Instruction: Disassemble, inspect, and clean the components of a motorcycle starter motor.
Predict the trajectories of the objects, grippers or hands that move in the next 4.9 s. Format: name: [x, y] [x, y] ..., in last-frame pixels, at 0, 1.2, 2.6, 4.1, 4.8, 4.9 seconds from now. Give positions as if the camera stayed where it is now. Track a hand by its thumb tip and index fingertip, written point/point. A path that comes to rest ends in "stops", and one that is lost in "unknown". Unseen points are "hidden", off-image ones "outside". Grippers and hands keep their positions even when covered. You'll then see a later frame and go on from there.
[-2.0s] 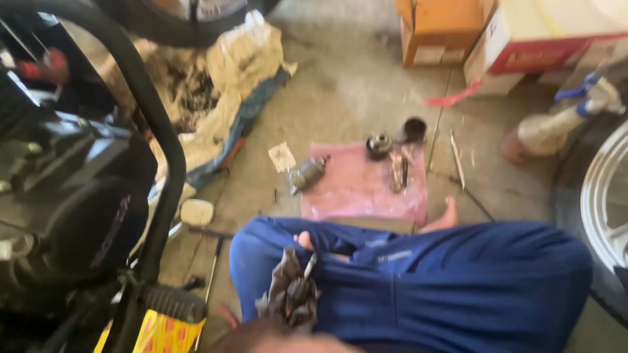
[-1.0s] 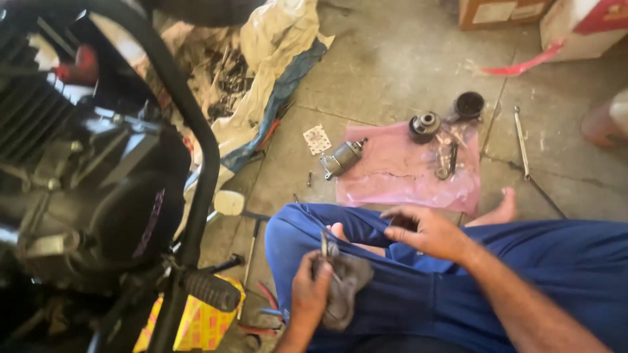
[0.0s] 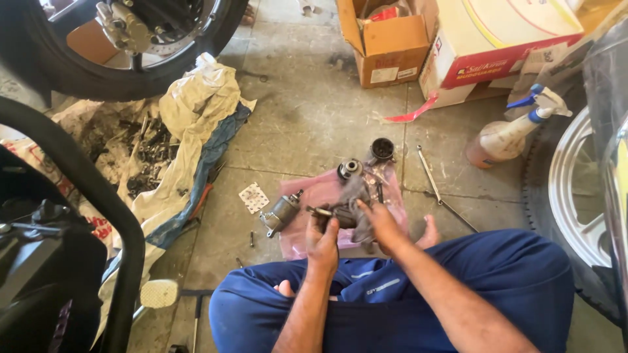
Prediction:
grey cleaning rag: [358, 208] [350, 223] [401, 202] [370, 204] [358, 207] [363, 208]
starter motor armature: [339, 215] [324, 218] [328, 216] [339, 225] [356, 224] [358, 221]
left hand: [335, 221]/[328, 206] [331, 222]/[314, 203] [323, 222]/[309, 191] [323, 219]/[328, 187] [373, 227]/[328, 191] [377, 227]/[328, 191]
right hand: [361, 203]/[359, 206] [352, 220]/[349, 213] [422, 177]/[404, 178] [383, 192]/[373, 191] [365, 204]/[361, 201] [367, 200]/[364, 196]

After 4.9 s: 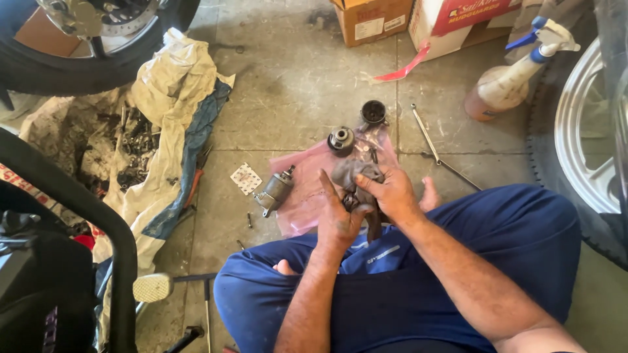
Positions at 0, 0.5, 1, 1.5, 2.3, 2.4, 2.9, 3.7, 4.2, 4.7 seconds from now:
grey cleaning rag: [357, 184] [374, 174] [431, 153] [458, 146] [444, 146] [447, 147] [383, 288] [413, 261] stops
starter motor armature: [350, 201] [341, 216] [346, 224] [326, 194] [351, 192] stops
assembled silver starter motor: [275, 190] [275, 190] [275, 190] [275, 190] [275, 190] [275, 190] [284, 187] [274, 191] [330, 199] [317, 201]
silver ring spanner: [425, 133] [425, 133] [425, 133] [425, 133] [425, 133] [425, 133] [425, 133] [425, 133] [425, 133] [409, 119]
left hand: [369, 206]/[314, 174] [319, 206]/[319, 170] [335, 209]/[328, 184] [338, 196]/[328, 187] [344, 189]/[325, 174] [315, 189]/[299, 171] [294, 195]/[269, 172] [299, 196]/[264, 183] [348, 205]/[316, 187] [338, 202]/[302, 187]
right hand: [357, 178]/[355, 174] [395, 165]/[392, 164] [464, 110]/[463, 105] [489, 106]/[479, 102] [463, 111]/[457, 114] [464, 111]/[458, 112] [355, 286]/[357, 266] [371, 307]/[377, 302] [432, 130]/[433, 128] [415, 119]/[410, 119]

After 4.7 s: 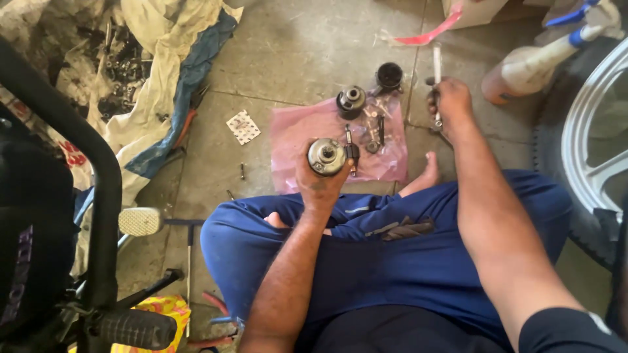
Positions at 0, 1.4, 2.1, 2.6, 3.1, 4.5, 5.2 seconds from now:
assembled silver starter motor: [327, 157] [318, 156] [325, 161] [304, 149] [319, 147] [320, 163] [323, 165]
silver ring spanner: [438, 83] [343, 219] [363, 193] [345, 195] [384, 161] [359, 206] [364, 206]
left hand: [349, 162]/[313, 140] [342, 153]/[298, 143] [347, 162]/[309, 144] [334, 151]/[283, 140] [319, 154]/[316, 146] [336, 160]/[308, 145] [337, 161]/[312, 146]
right hand: [436, 86]/[431, 86] [342, 219]/[338, 221] [378, 192]/[373, 190] [358, 203]/[347, 182] [388, 161]/[379, 159] [355, 192]/[347, 190] [357, 192]/[352, 194]

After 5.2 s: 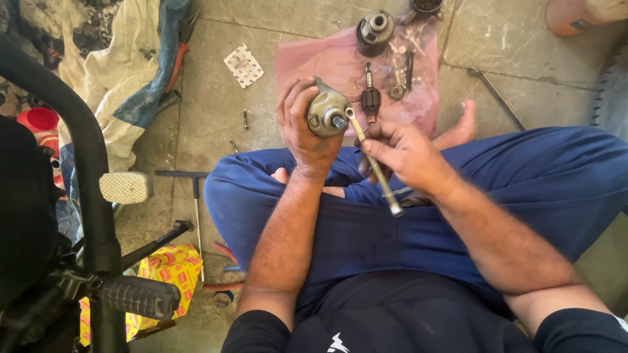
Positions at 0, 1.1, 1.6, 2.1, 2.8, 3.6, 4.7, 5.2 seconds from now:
assembled silver starter motor: [328, 112] [307, 107] [315, 110] [334, 116] [345, 125] [348, 112] [358, 118] [357, 116]
silver ring spanner: [374, 163] [365, 154] [356, 158] [366, 130] [405, 134] [394, 109] [388, 111] [387, 107]
left hand: [345, 107]/[314, 89] [334, 104]/[289, 87] [337, 105]/[297, 89] [347, 108]/[320, 95] [355, 121]/[340, 98] [374, 132]/[341, 84] [373, 141]/[353, 93] [373, 139]/[351, 90]
right hand: [367, 144]/[362, 146] [368, 159]/[359, 166] [359, 160]/[349, 164] [371, 132]/[361, 134] [382, 136]/[380, 132] [372, 116]/[383, 103] [379, 121]/[391, 113] [378, 117]/[391, 109]

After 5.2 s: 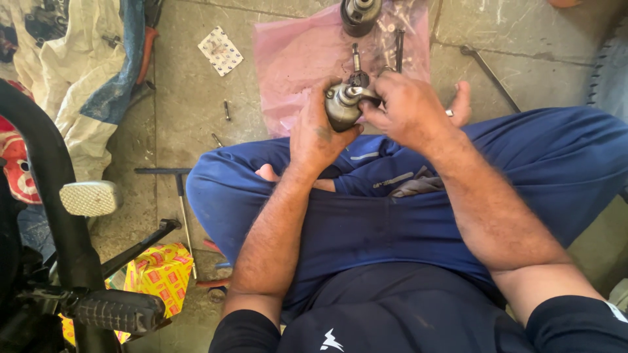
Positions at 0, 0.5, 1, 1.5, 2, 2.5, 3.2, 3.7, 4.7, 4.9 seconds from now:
starter motor armature: [358, 77] [358, 77] [358, 77] [362, 81] [400, 52] [403, 19] stops
assembled silver starter motor: [342, 106] [342, 104] [335, 100] [322, 96] [316, 96] [323, 97] [331, 97] stops
silver ring spanner: [374, 95] [372, 91] [379, 79] [419, 107] [452, 85] [465, 52] [395, 97] [364, 94] stops
left hand: [360, 129]/[335, 78] [357, 125]/[333, 77] [357, 124]/[324, 76] [349, 112]/[309, 73] [345, 114]/[304, 75] [348, 116]/[309, 75] [354, 114]/[315, 74] [351, 116]/[321, 75] [344, 116]/[320, 75] [346, 120]/[322, 78]
right hand: [364, 106]/[378, 97] [362, 103]/[374, 97] [366, 94]/[369, 85] [346, 96]/[372, 72] [392, 69]/[416, 37] [402, 36]/[411, 4] [364, 96]/[358, 81] [359, 104]/[353, 90] stops

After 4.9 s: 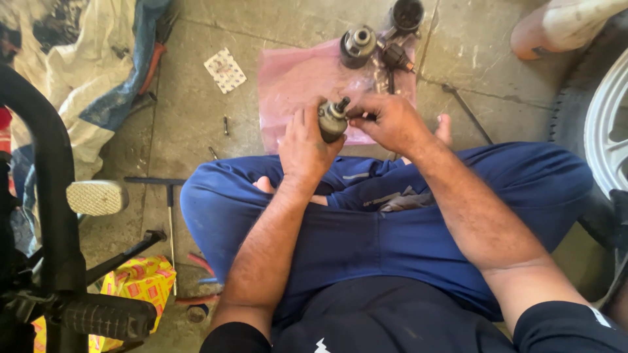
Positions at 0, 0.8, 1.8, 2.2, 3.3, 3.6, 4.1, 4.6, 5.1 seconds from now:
assembled silver starter motor: [332, 121] [336, 110] [327, 83] [296, 90] [329, 115] stops
silver ring spanner: [358, 117] [388, 84] hidden hidden [353, 113] [349, 116] [355, 113] [349, 111] [351, 118]
left hand: [341, 139]/[322, 100] [357, 126]/[335, 87] [354, 96]/[329, 66] [324, 93]/[289, 74] [338, 127]/[318, 93] [342, 139]/[320, 96] [342, 136]/[319, 93] [346, 143]/[323, 98] [339, 139]/[321, 96]
right hand: [353, 124]/[350, 113] [383, 86]/[378, 77] outside [370, 66]/[368, 68] [346, 120]/[348, 112] [359, 118]/[350, 114] [352, 120]/[350, 108] [357, 113]/[354, 107] [350, 128]/[349, 118]

